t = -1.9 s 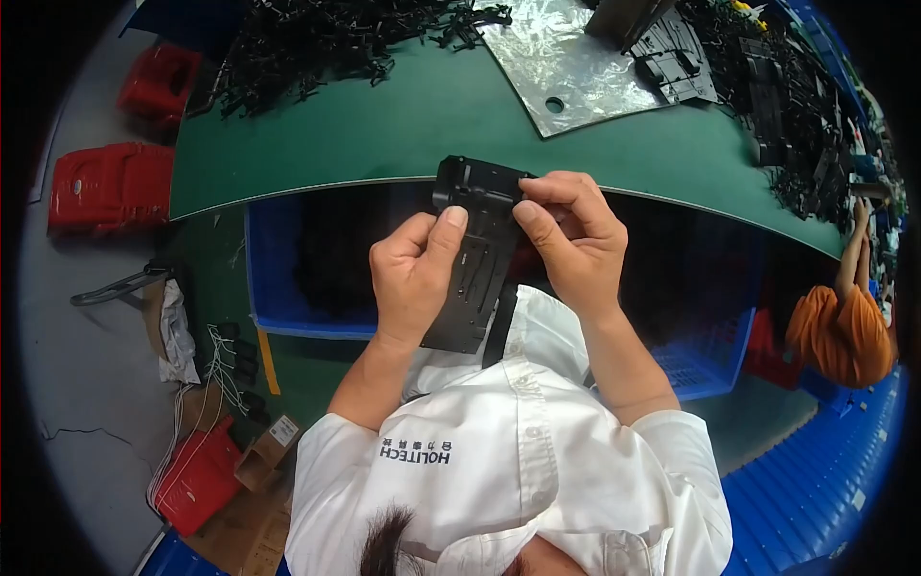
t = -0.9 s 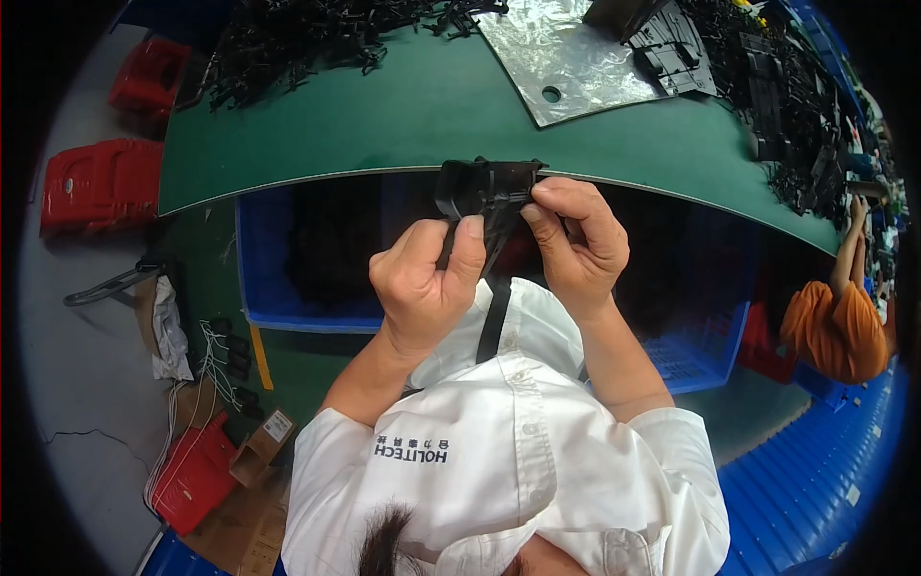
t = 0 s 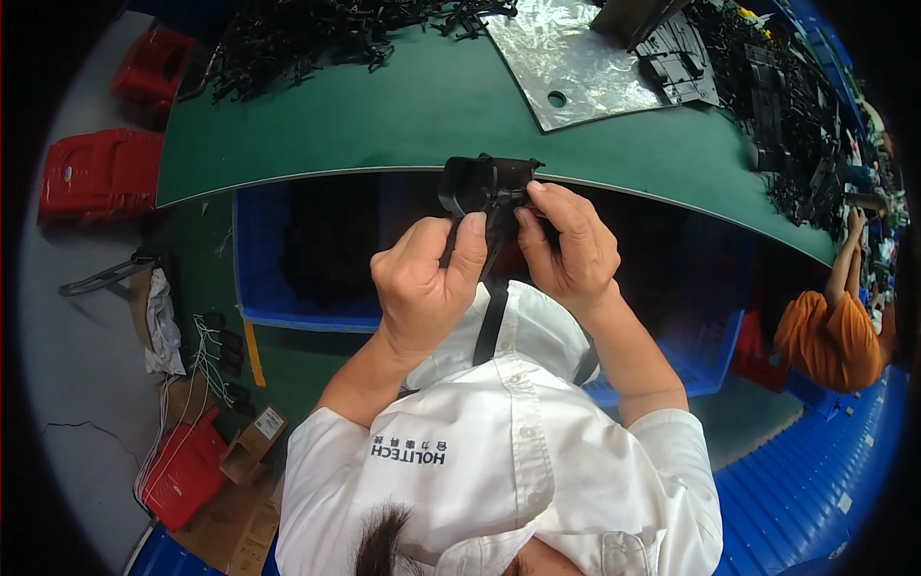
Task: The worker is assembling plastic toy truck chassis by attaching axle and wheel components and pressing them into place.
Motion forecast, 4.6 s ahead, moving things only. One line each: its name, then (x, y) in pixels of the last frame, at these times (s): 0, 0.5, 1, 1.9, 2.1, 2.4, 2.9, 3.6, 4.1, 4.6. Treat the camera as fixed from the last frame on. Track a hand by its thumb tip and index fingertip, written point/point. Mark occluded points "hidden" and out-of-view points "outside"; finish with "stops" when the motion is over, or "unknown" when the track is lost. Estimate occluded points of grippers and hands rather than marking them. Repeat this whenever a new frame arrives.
black plastic toy truck chassis: (494, 219) (489, 210) (486, 196) (550, 252) (545, 259) (540, 255) (558, 271) (557, 273) (601, 230) (608, 174)
left hand: (478, 220)/(457, 241) (473, 210)/(452, 234) (486, 218)/(472, 223) (553, 194)/(527, 144) (550, 211)/(549, 165) (546, 213)/(543, 164) (561, 216)/(559, 174) (540, 169)/(554, 178) (597, 114)/(606, 135) (603, 64)/(608, 77)
right hand: (529, 206)/(542, 185) (523, 197)/(537, 179) (509, 211)/(528, 167) (627, 191)/(574, 173) (616, 191)/(568, 178) (610, 188)/(574, 174) (624, 177)/(594, 207) (618, 175)/(592, 197) (672, 139)/(629, 147) (671, 96)/(638, 104)

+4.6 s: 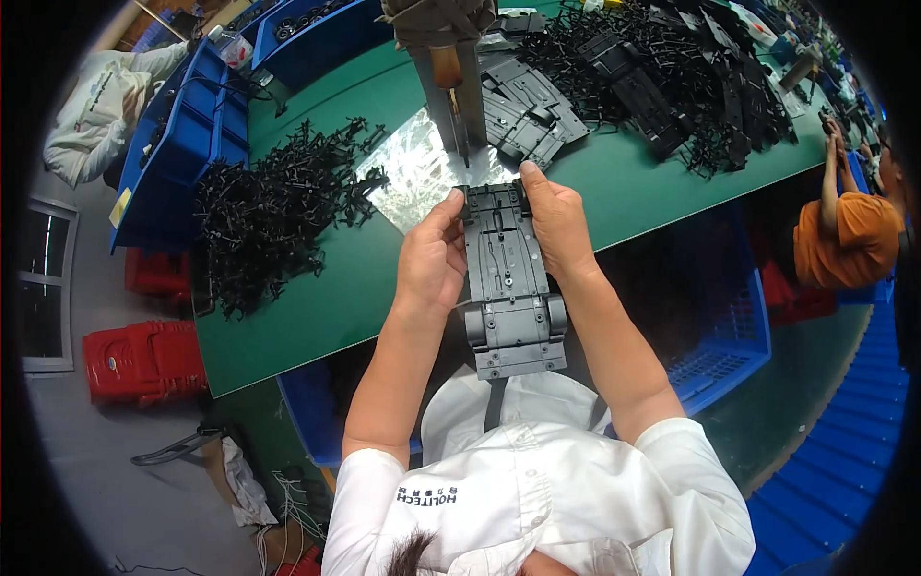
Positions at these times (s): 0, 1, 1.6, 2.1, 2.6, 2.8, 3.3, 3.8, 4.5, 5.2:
black plastic toy truck chassis: (508, 272) (500, 248) (501, 248) (503, 242) (501, 240) (502, 237) (502, 234) (504, 234) (500, 247) (503, 248)
left hand: (453, 192)/(467, 194) (447, 169)/(462, 170) (446, 167)/(462, 170) (448, 163)/(464, 166) (450, 161)/(464, 167) (449, 159)/(463, 165) (451, 159)/(467, 165) (449, 156)/(463, 161) (445, 167)/(461, 169) (451, 167)/(469, 172)
right hand: (528, 168)/(509, 193) (526, 144)/(513, 187) (525, 143)/(502, 170) (529, 141)/(505, 171) (528, 139)/(506, 175) (531, 134)/(516, 178) (529, 135)/(507, 172) (530, 137)/(510, 173) (529, 143)/(507, 179) (532, 144)/(507, 170)

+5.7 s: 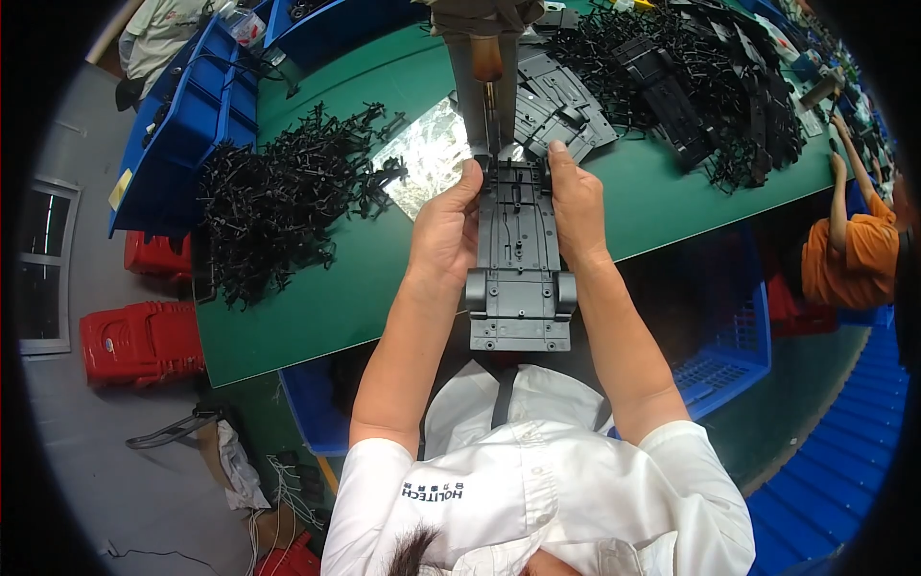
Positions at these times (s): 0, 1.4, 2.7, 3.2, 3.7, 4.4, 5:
black plastic toy truck chassis: (517, 248) (501, 264) (498, 261) stops
left hand: (473, 160)/(494, 169) (447, 193)/(475, 193) (439, 189)/(468, 188) (440, 188)/(468, 188) unknown
right hand: (556, 149)/(530, 173) (527, 153)/(503, 179) (522, 163)/(507, 185) (520, 171)/(510, 190) (518, 169)/(508, 190) (515, 168)/(510, 192) (515, 168)/(500, 184)

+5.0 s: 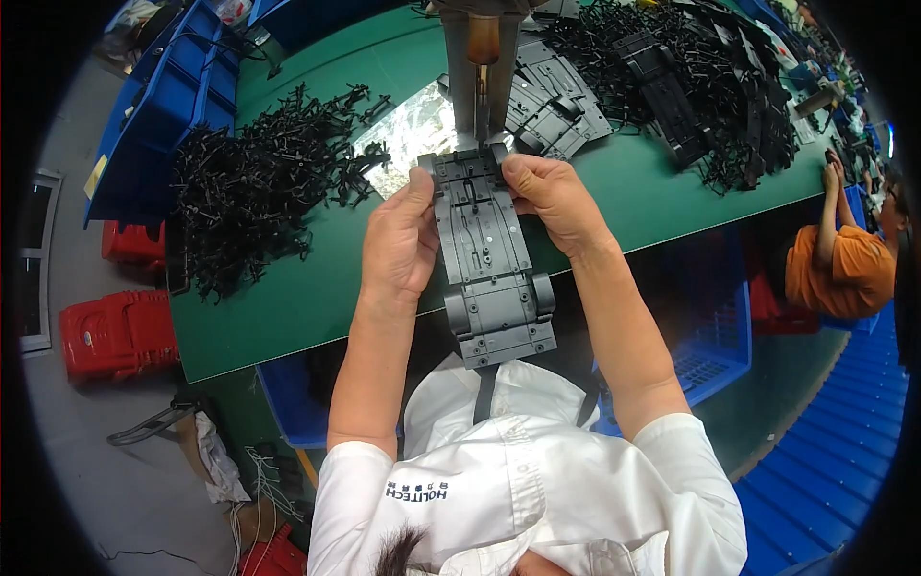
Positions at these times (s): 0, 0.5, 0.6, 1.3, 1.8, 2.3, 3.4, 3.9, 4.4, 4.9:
black plastic toy truck chassis: (484, 251) (483, 250) (483, 248) (489, 245) (487, 269) (494, 260) (495, 256) stops
left hand: (418, 169)/(448, 171) (417, 167)/(448, 171) (417, 166)/(448, 170) (422, 162)/(451, 168) (439, 192)/(461, 192) (447, 177)/(469, 179) (457, 162)/(486, 173) (459, 163)/(486, 173) (464, 162)/(488, 172) (465, 158)/(490, 171)
right hand: (506, 158)/(488, 174) (505, 156)/(496, 181) (506, 155)/(497, 180) (507, 155)/(487, 173) (520, 188)/(501, 196) (528, 181)/(509, 188) (542, 181)/(521, 192) (543, 182)/(524, 194) (549, 179)/(527, 195) (550, 177)/(527, 192)

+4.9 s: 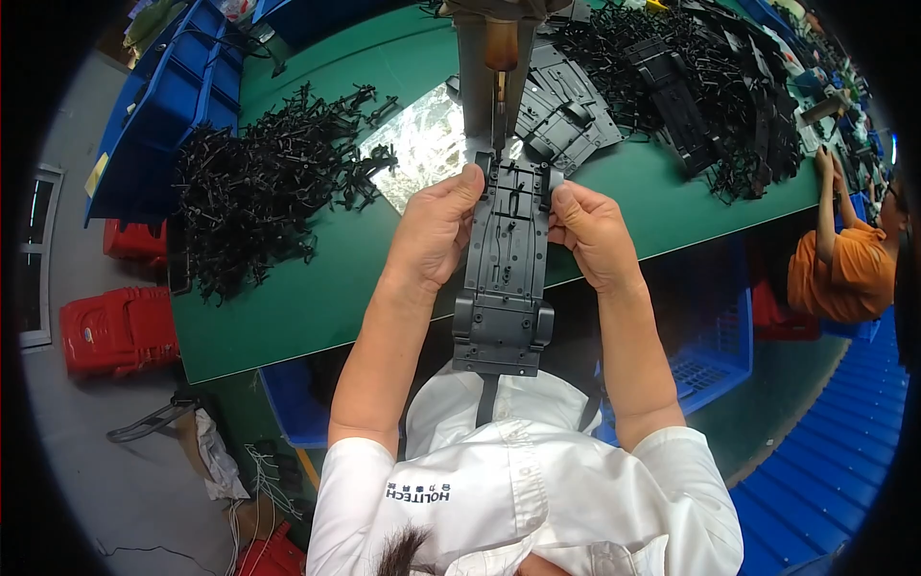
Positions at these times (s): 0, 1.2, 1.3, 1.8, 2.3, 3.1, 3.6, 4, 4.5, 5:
black plastic toy truck chassis: (508, 262) (506, 275) (504, 284) (482, 331) (478, 357) (476, 367) (473, 353) (497, 302) (498, 282) (506, 257)
left hand: (475, 164)/(499, 177) (471, 184)/(494, 193) (466, 197)/(492, 203) (433, 261)/(467, 250) (424, 286)/(454, 268) (416, 292)/(450, 276) (410, 276)/(443, 268) (446, 213)/(468, 215) (454, 192)/(473, 198) (472, 175)/(469, 180)
right hand: (560, 186)/(536, 199) (556, 199)/(532, 210) (550, 208)/(526, 218) (531, 258)/(504, 259) (522, 281)/(494, 270) (520, 287)/(491, 273) (510, 266)/(481, 265) (539, 213)/(515, 223) (537, 199)/(522, 205) (541, 178)/(532, 187)

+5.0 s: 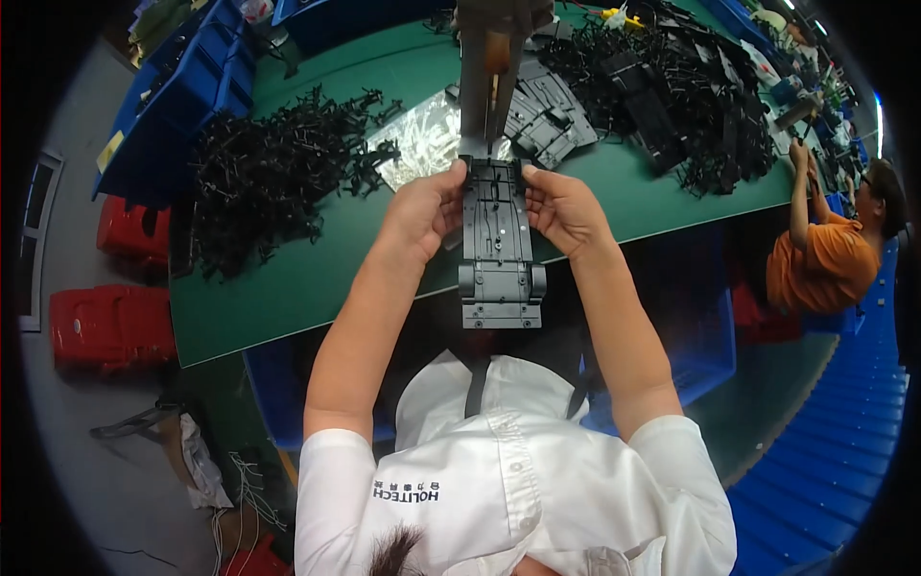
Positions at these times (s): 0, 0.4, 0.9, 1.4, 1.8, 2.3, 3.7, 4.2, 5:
black plastic toy truck chassis: (497, 238) (504, 217) (505, 212) (508, 214) (508, 209) (508, 211) (508, 196) (503, 201) (503, 212)
left hand: (468, 163)/(464, 168) (474, 143)/(478, 148) (473, 137)/(479, 142) stops
right hand: (527, 168)/(520, 177) (537, 149)/(532, 158) (539, 144)/(533, 152) (543, 142)/(535, 150) (546, 140)/(536, 148) (547, 142)/(537, 148) (543, 132)/(535, 141) (543, 132)/(534, 143) (543, 143)/(537, 151)

